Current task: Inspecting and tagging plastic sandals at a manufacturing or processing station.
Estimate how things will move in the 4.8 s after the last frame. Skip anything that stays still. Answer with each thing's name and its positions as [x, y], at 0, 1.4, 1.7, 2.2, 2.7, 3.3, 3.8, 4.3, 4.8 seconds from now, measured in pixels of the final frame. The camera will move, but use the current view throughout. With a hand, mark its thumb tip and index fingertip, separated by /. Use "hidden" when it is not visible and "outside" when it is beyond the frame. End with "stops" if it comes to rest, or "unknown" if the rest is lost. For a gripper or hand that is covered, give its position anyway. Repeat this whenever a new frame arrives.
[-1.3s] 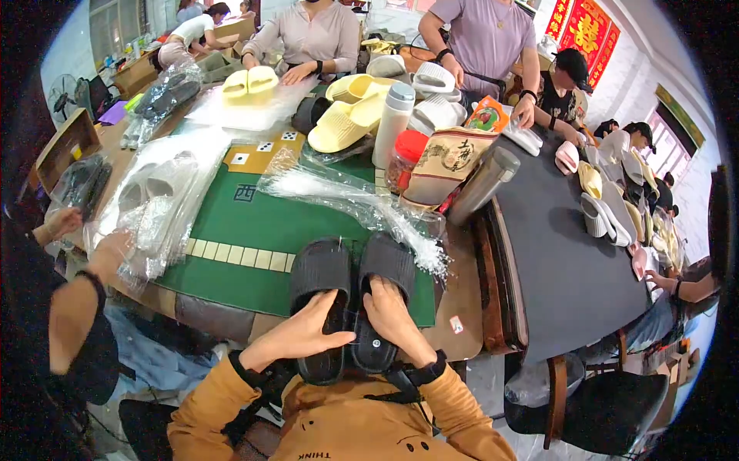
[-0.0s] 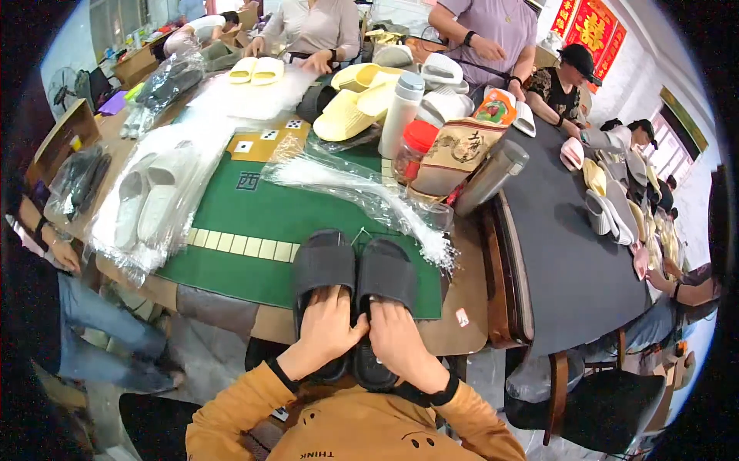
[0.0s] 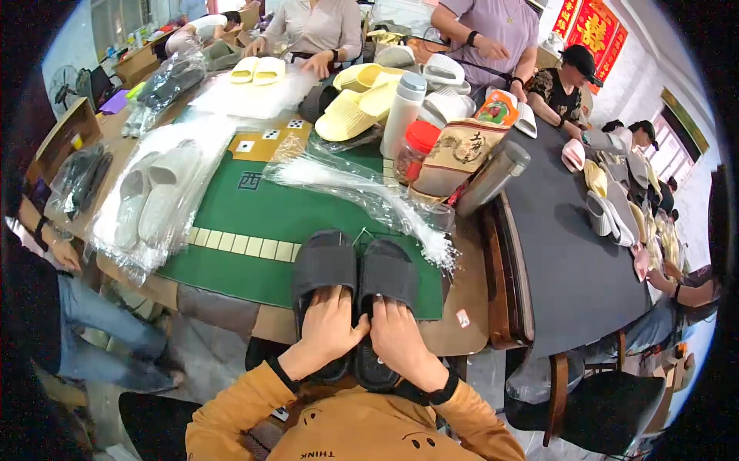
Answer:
right hand: [374, 325]/[376, 301] [399, 333]/[388, 318] [409, 338]/[401, 321] [389, 330]/[391, 301] [414, 329]/[411, 306] [379, 335]/[377, 318] [373, 329]/[385, 294] [376, 324]/[381, 295] [379, 317]/[381, 300]

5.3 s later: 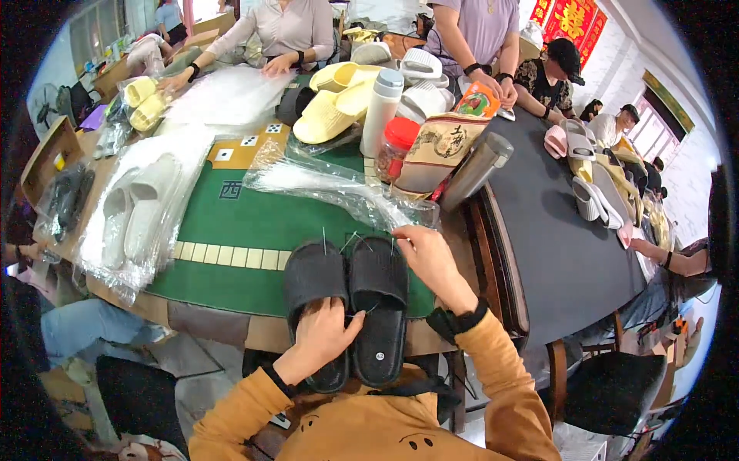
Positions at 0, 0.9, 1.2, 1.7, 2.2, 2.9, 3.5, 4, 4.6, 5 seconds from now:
black slide sandal (left foot): [318, 307] [316, 310] [316, 309] [326, 321] stops
thin plastic loop tie: [352, 239] [320, 249] [320, 242] [328, 232] [333, 233] [338, 230] [337, 229] [336, 228] [334, 237] [336, 229]
left hand: [362, 315]/[336, 308] [362, 313]/[336, 309] [356, 327]/[336, 300] [325, 230]/[322, 224] [330, 235]/[329, 228] [332, 230]/[333, 232] [330, 230]/[333, 233] [331, 231]/[332, 233] [329, 234]/[330, 243] [329, 232]/[332, 240]
right hand: [402, 241]/[399, 235] [319, 240]/[318, 240] [326, 235]/[321, 234] [334, 225]/[335, 217] [336, 228]/[336, 219] [348, 219]/[339, 220] [346, 221]/[340, 219] [345, 223]/[339, 221] [336, 229]/[334, 229] [335, 230]/[336, 228]

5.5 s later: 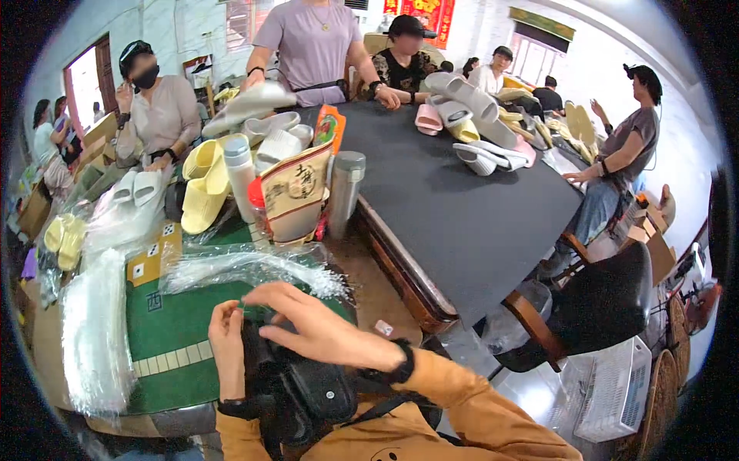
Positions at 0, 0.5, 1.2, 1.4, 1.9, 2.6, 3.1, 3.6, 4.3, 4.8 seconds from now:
black slide sandal (left foot): [263, 380] [263, 380] [249, 368] [253, 377] [146, 364] stops
black slide sandal (right foot): [309, 371] [309, 371] [303, 358] [304, 358] [182, 354] stops
white slide sandal (left foot): [477, 159] [477, 159] [480, 159] [505, 152] [430, 219] [406, 245] [407, 244] [378, 276] [241, 350] [255, 360]
white slide sandal (right foot): [503, 154] [503, 154] [503, 154] [503, 154] [503, 154] [496, 160] [503, 173] [488, 241] [292, 337] [294, 353]
left hand: [237, 311]/[239, 305] [238, 312]/[243, 311] [293, 398]/[297, 385] [309, 401]/[313, 376] [181, 374]/[176, 359] [304, 361]/[306, 344] [360, 285]/[356, 256] [330, 325]/[342, 316] [242, 402]/[235, 391] [250, 389]/[244, 375]
right hand: [268, 330]/[253, 298] [489, 174]/[486, 166] [474, 164]/[474, 160] [527, 141]/[524, 134] [497, 201]/[489, 189] [479, 164]/[483, 160] [519, 179]/[525, 170] [500, 278]/[497, 251] [344, 406]/[318, 405] [356, 411]/[330, 411]

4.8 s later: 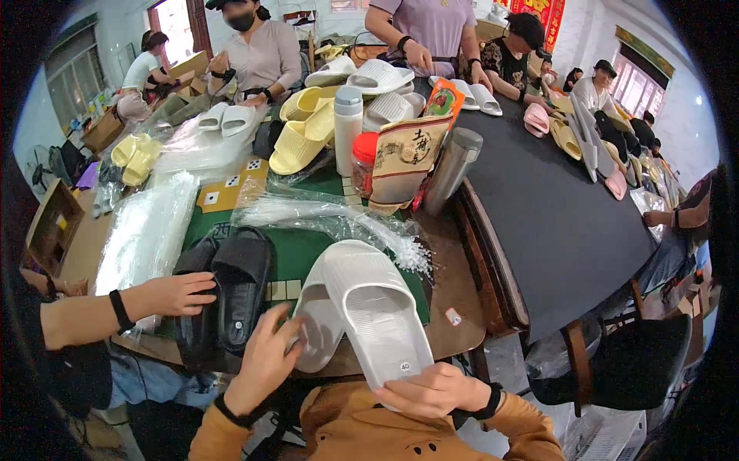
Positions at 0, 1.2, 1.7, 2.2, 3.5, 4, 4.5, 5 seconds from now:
white slide sandal (right foot): [376, 320] [361, 294] stops
thin plastic loop tie: hidden [435, 286] [434, 282] [470, 276] [474, 337] [411, 375] [345, 320] [348, 317]
left hand: [301, 341]/[300, 326] [298, 314]/[294, 307] [340, 239]/[341, 219] [336, 240]/[337, 223] [405, 357]/[417, 350] [332, 362]/[340, 353] [343, 332]/[316, 288] [359, 327]/[324, 288]
right hand: [404, 394]/[381, 388] [438, 295]/[444, 287] [436, 290]/[442, 290] [512, 284]/[506, 294] [536, 314]/[545, 308] [488, 298]/[496, 288] [363, 310]/[354, 280] [346, 281]/[347, 276]

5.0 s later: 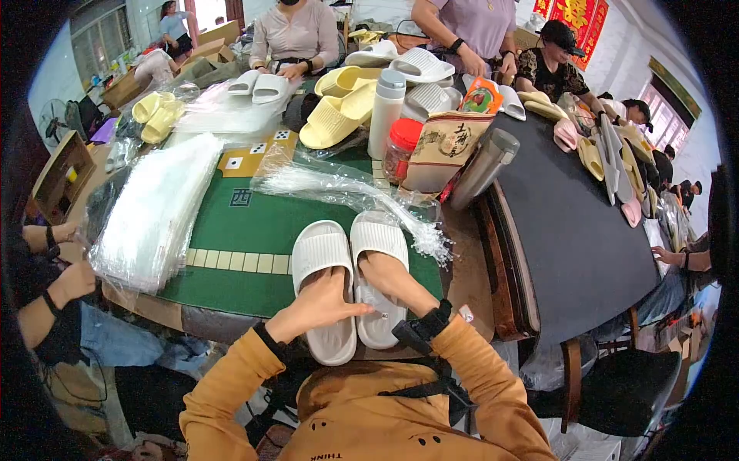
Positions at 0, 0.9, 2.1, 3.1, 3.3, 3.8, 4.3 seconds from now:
white slide sandal (left foot): [324, 290] [320, 304] [319, 304] [320, 303] [320, 303] [323, 308] [323, 308]
white slide sandal (right foot): [380, 279] [379, 308] stops
thin plastic loop tie: [360, 300] [354, 312] [384, 254] [321, 236] [320, 239] [332, 238] [338, 230]
left hand: [372, 311]/[340, 268] [362, 308]/[337, 290] [372, 309]/[339, 292] [368, 307]/[340, 298] [365, 306]/[339, 293] [352, 302]/[339, 286] [337, 231]/[334, 229]
right hand: [362, 263]/[362, 258] [360, 309]/[363, 307] [405, 258]/[399, 255] [322, 231]/[324, 229] [321, 238]/[322, 236] [334, 233]/[333, 233] [346, 225]/[342, 224]

